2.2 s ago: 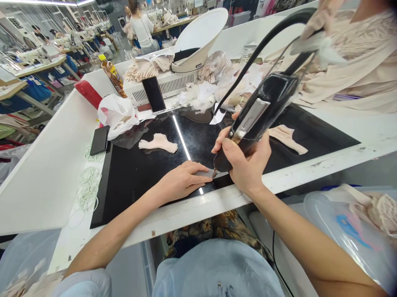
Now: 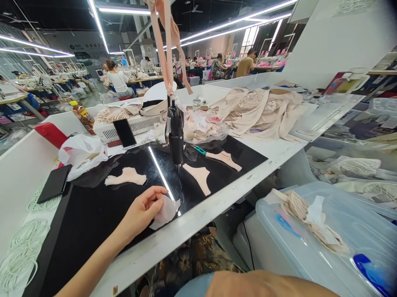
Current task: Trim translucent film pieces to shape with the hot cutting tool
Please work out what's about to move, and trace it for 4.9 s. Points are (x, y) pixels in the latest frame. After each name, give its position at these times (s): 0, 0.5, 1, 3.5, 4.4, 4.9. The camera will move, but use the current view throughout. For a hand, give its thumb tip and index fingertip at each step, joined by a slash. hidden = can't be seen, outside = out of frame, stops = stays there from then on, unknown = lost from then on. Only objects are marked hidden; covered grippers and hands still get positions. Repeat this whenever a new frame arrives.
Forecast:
translucent film piece: (165, 212) (166, 214) (167, 221) (164, 211) (123, 178) (129, 178)
left hand: (167, 200)/(168, 194) (168, 203)/(170, 197) (172, 207)/(172, 199) unknown

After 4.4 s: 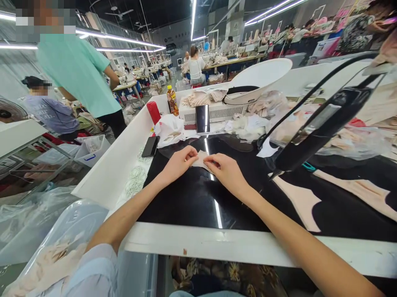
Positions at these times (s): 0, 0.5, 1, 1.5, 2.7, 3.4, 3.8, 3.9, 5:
translucent film piece: hidden hidden hidden hidden hidden (306, 198) (314, 184) (310, 174) (340, 232)
left hand: (198, 158)/(197, 158) (199, 157)/(199, 159) (199, 159)/(199, 160) (198, 157)/(200, 157) (289, 219)/(292, 209) (290, 220)/(294, 213) (290, 220)/(295, 213) (290, 220)/(296, 213) (301, 193)/(303, 206)
right hand: (207, 163)/(204, 165) (205, 160)/(205, 164) (205, 161)/(206, 163) (213, 188)/(210, 188) (318, 215)/(307, 215) (322, 209)/(313, 213) (323, 178)/(320, 184) (321, 163)/(320, 170) (381, 222)/(345, 229)

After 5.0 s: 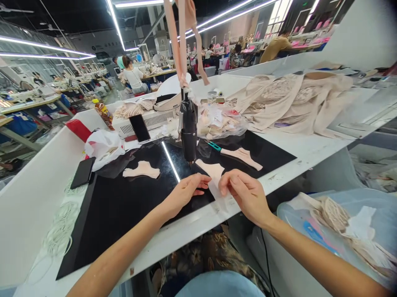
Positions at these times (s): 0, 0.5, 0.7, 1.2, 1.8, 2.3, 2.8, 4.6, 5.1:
translucent film piece: (217, 193) (200, 195) (193, 197) (178, 201) (184, 193) (182, 187) stops
left hand: (202, 174)/(211, 182) (201, 185)/(200, 185) (194, 186)/(193, 187) (180, 188)/(178, 190) (176, 196)/(180, 194) (175, 196)/(179, 193) (175, 197)/(179, 194) (228, 162)/(231, 162) (225, 158)/(226, 158)
right hand: (230, 177)/(222, 189) (218, 186)/(214, 180) (214, 190)/(212, 189) (203, 198)/(199, 201) (199, 197)/(195, 196) (239, 157)/(236, 155) (225, 153)/(227, 154) unknown

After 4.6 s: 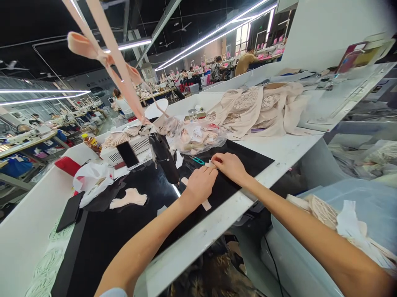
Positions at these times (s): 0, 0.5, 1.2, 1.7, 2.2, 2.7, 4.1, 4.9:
translucent film piece: (211, 165) (216, 166) (258, 152) (247, 160) (226, 187) (209, 209) (189, 212) (180, 216)
left hand: (211, 177)/(215, 176) (209, 172)/(212, 172) (208, 171)/(211, 172) (209, 169)/(213, 172) (229, 186)/(224, 178) (209, 197)/(203, 201) (181, 205)/(178, 212) (168, 205)/(166, 216)

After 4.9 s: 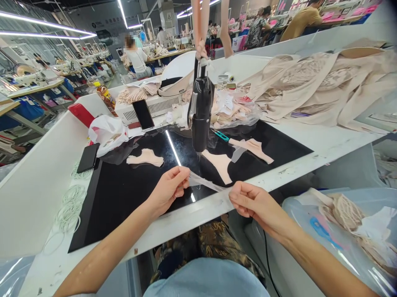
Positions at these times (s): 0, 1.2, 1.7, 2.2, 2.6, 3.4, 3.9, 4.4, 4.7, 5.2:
translucent film piece: (194, 194) (190, 194) (183, 182) (180, 181) (181, 183) stops
translucent film piece: (202, 181) (193, 188) (184, 180) (181, 179) (182, 182) stops
left hand: (192, 169)/(187, 179) (192, 191)/(191, 184) (183, 182)/(183, 185) (175, 184)/(174, 188) (175, 186)/(175, 190) (176, 188)/(175, 192) (176, 185)/(175, 187) (186, 189)/(186, 186) (187, 190)/(186, 186) (189, 192)/(186, 183)
right hand: (228, 194)/(235, 202) (196, 190)/(198, 196) (192, 182)/(192, 185) (189, 179)/(185, 178) (187, 182)/(186, 181) stops

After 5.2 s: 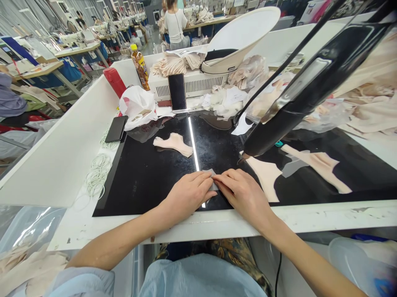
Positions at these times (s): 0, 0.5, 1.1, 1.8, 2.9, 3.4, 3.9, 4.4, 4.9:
black hot cutting tool: (315, 89) (315, 89) (293, 92) (278, 113) (288, 110) (274, 114) (267, 115) (338, 113) (370, 121)
translucent film piece: (213, 181) (219, 186) (225, 192) (225, 191) (225, 191) (225, 192) (225, 191) (221, 183) (226, 186)
translucent film piece: (213, 179) (219, 185) (225, 191) (225, 191) (225, 190) (225, 191) (225, 190) (221, 183) (227, 185)
left hand: (217, 195)/(214, 182) (221, 200)/(216, 186) (225, 206)/(220, 191) (225, 207)/(220, 190) (224, 206)/(219, 190) (225, 207)/(220, 191) (225, 207)/(220, 191) (218, 198)/(217, 184) (224, 197)/(225, 184)
right hand: (217, 181)/(213, 180) (245, 182)/(243, 176) (238, 126)/(262, 103) (235, 142)/(257, 129) (238, 136)/(257, 127) (230, 138)/(249, 132) (225, 137)/(242, 129) (272, 144)/(290, 119) (284, 152)/(308, 135)

